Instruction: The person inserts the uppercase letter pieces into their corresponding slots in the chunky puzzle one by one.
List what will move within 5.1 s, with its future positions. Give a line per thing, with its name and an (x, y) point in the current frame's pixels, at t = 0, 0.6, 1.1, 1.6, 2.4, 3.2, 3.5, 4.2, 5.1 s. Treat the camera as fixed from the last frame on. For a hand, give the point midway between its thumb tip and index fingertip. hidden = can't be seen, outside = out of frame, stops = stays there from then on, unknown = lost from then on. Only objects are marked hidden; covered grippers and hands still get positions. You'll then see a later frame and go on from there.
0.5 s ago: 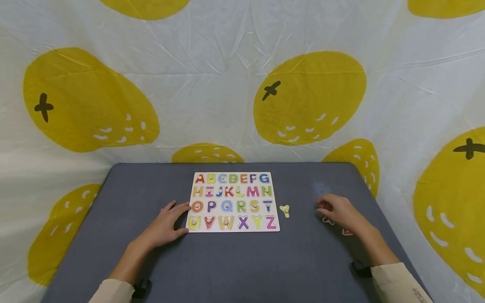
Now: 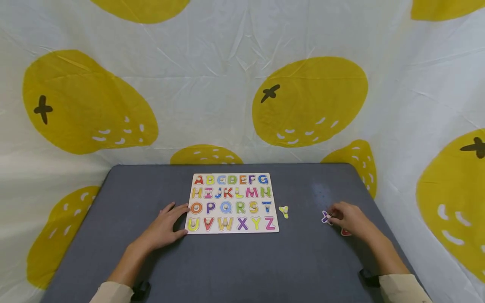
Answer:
purple letter X piece: (327, 216) (327, 217) (316, 212) (290, 208) (248, 221) (243, 224) stops
right hand: (333, 219) (331, 219) (321, 214) (296, 209) (254, 222) (247, 224) (246, 224) (283, 210) (290, 213)

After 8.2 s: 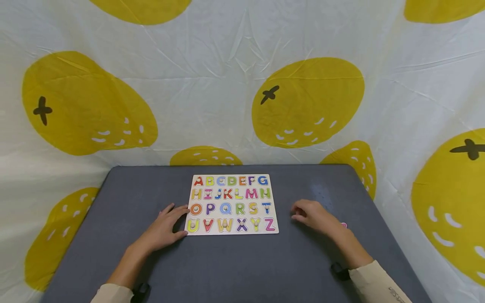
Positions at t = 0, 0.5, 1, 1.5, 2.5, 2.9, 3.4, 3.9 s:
pink letter Z piece: (344, 226) (344, 226) (344, 229) (344, 229) (302, 218) (281, 219) (270, 223) (270, 224)
right hand: (298, 217) (334, 217) (347, 228) (349, 233) (309, 220) (287, 222) (274, 226) (273, 227)

